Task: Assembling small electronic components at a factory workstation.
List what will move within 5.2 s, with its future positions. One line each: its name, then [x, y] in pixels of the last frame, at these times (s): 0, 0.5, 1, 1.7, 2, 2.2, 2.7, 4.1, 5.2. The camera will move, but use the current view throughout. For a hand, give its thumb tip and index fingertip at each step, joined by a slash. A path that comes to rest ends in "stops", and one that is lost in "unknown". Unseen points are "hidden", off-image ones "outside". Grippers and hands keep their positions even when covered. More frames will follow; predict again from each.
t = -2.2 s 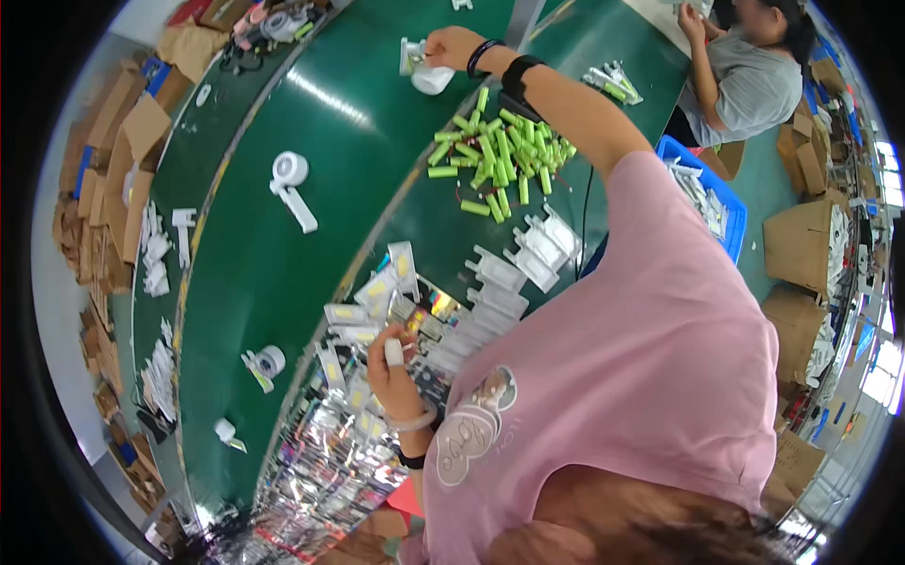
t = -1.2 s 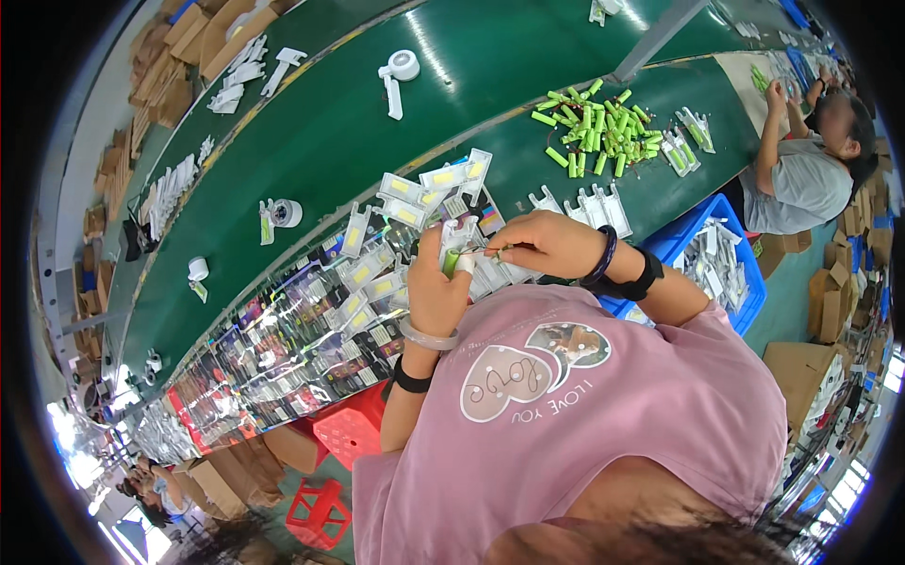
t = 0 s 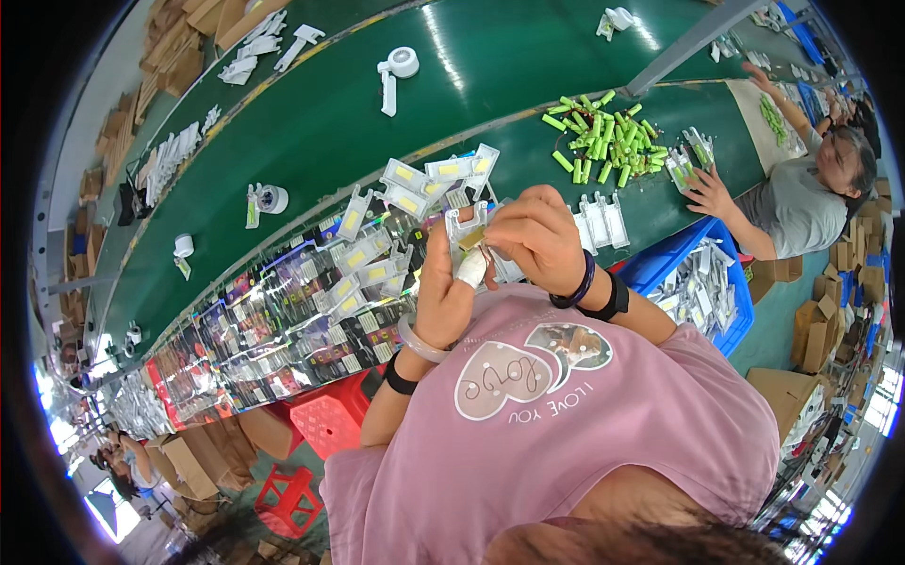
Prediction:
white handheld fan assembly with green battery: [470, 240] [472, 245] [472, 243] [480, 233] [480, 239] [484, 230] [487, 164] [536, 70] [536, 70]
left hand: [479, 255]/[472, 209] [473, 254]/[473, 214] [473, 248]/[472, 212] [482, 248]/[481, 213] [480, 247]/[480, 217] [468, 248]/[472, 222] [434, 214]/[434, 199] [523, 280]/[533, 266] [567, 238]/[571, 234]
right hand: [493, 241]/[491, 232] [492, 242]/[492, 234] [492, 242]/[490, 234] [499, 244]/[496, 235] [500, 247]/[497, 241] [491, 248]/[489, 242] [462, 163]/[468, 163] [601, 178]/[599, 174] [579, 271]/[582, 262]

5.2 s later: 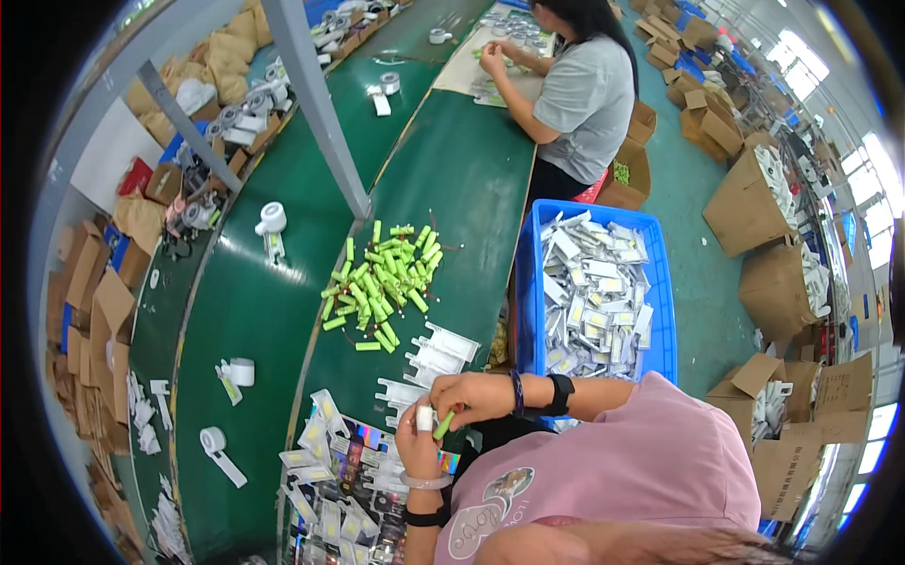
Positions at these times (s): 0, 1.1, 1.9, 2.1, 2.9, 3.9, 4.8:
green battery with wires: [444, 424] [455, 337] hidden hidden hidden hidden hidden
green battery with wires: [389, 333] [389, 333] [389, 333] [393, 343] [412, 388] [433, 357] [432, 371]
left hand: [421, 409]/[424, 397] [432, 444]/[429, 426] [429, 447]/[427, 431] [427, 452]/[424, 436] [421, 449]/[420, 433] [427, 447]/[427, 433] [424, 455]/[421, 439]
right hand: [452, 426]/[447, 418] [463, 346]/[466, 337] [419, 342]/[418, 334] [382, 345]/[378, 340] [425, 389]/[414, 380] [447, 357]/[450, 351] [427, 346]/[427, 343]

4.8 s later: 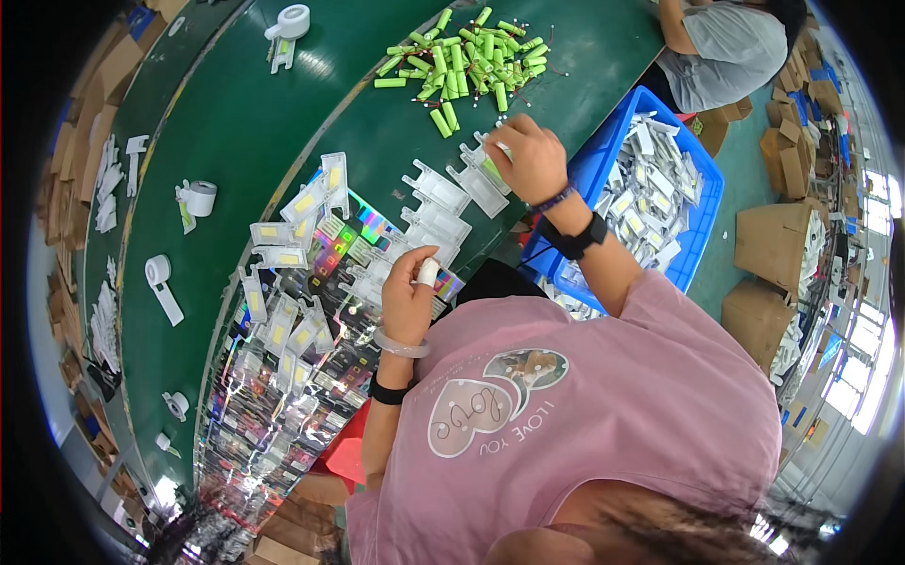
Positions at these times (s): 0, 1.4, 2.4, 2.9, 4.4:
green battery with wires: hidden [406, 240] [449, 223] [452, 224] [482, 184]
green battery with wires: hidden [385, 217] [393, 245] [396, 234] [382, 255]
left hand: [428, 269]/[432, 249] [395, 229]/[383, 201] [375, 252]/[387, 232] [382, 242]/[388, 217] [376, 262]/[374, 241]
right hand: [489, 147]/[492, 144] [423, 239]/[409, 222] [455, 233]/[433, 225] [459, 235]/[441, 225] [482, 193]/[496, 187]

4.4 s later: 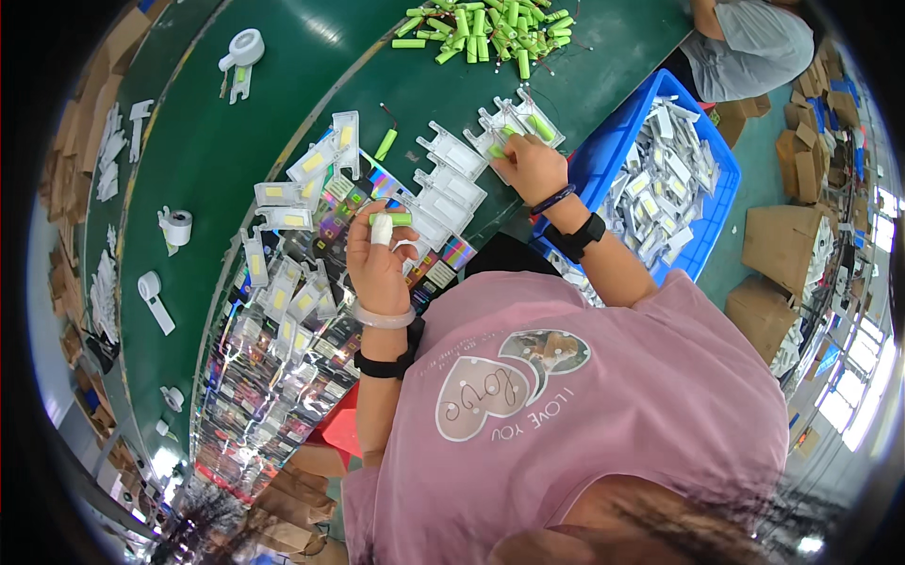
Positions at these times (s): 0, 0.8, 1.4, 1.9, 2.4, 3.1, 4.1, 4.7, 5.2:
green battery with wires: [392, 219] [473, 172] [453, 157] stops
green battery with wires: [385, 144] [385, 144] [384, 144] [423, 184] [452, 183] [452, 187] [459, 191] stops
green battery with wires: hidden hidden hidden hidden hidden hidden [468, 50] [482, 6] [435, 170]
left hand: [385, 226]/[383, 205] [450, 235]/[444, 209] [382, 160]/[374, 144] [423, 206]/[417, 183] [414, 229]/[411, 204] [414, 237]/[418, 211] [408, 245]/[413, 218] [418, 228]/[424, 204] [416, 192]/[422, 170]
right hand: [498, 162]/[512, 158] [476, 188]/[483, 176] [457, 164]/[467, 151] [435, 201]/[423, 177] [461, 192]/[460, 179] [462, 190]/[465, 184] [452, 61]/[451, 48] [491, 4]/outside [463, 156]/[443, 155]

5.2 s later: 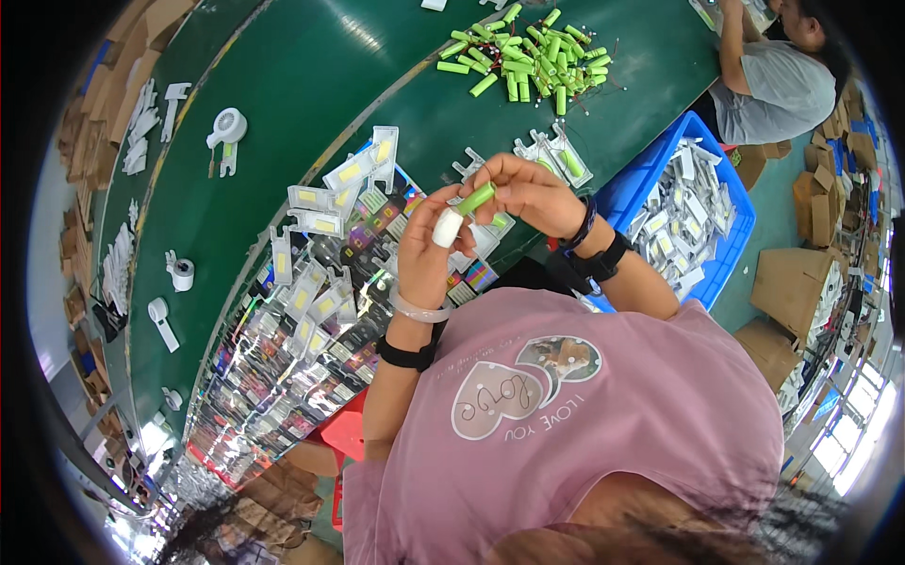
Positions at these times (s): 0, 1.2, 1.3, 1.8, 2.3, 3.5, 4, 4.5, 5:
green battery with wires: [475, 199] [470, 230] stops
green battery with wires: [484, 85] [484, 85] [484, 85] [490, 98] [457, 216] [451, 254] stops
green battery with wires: [452, 66] [452, 66] [452, 66] [452, 66] [452, 66] [452, 66] [450, 104] [441, 237] [424, 242]
left hand: [451, 215]/[458, 194] [420, 243]/[421, 228] [415, 247]/[416, 232] [417, 250]/[420, 237] [462, 249]/[436, 206] [410, 245]/[406, 229] [412, 251]/[412, 237] [424, 234]/[438, 224] [419, 251]/[414, 221]
right hand: [500, 187]/[481, 183] [479, 230]/[488, 221] [481, 193]/[487, 186] [484, 116]/[493, 103] [465, 228]/[466, 207] [458, 228]/[464, 222] [459, 108]/[465, 97] [455, 220]/[441, 213] [424, 244]/[430, 234]

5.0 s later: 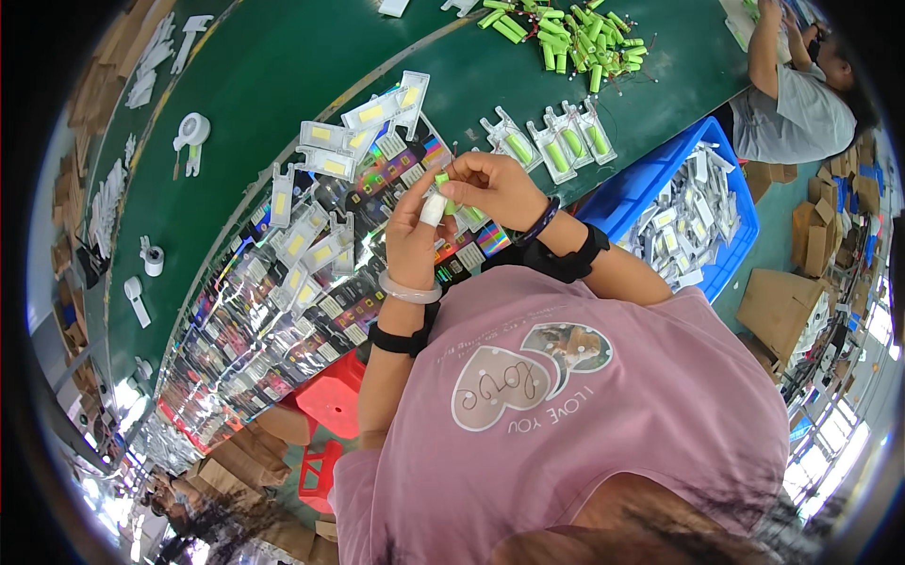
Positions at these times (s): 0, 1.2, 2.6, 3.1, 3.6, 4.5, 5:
green battery with wires: [444, 191] [444, 226] [444, 226] [444, 226] hidden hidden hidden
green battery with wires: hidden hidden [535, 48] [560, 13] [536, 7] [547, 2] [548, 15]
left hand: [437, 201]/[435, 170] [394, 218]/[398, 202] [424, 223]/[430, 205] [430, 224]/[438, 201] [441, 219]/[448, 202] [444, 209]/[451, 192] [501, 119]/[497, 84]
right hand: [444, 193]/[450, 185] [434, 201]/[451, 190] [547, 53]/[544, 38] [564, 20]/[552, 5] [543, 13]/[529, 1] [551, 10]/[541, 6] [566, 9]/[547, 1]

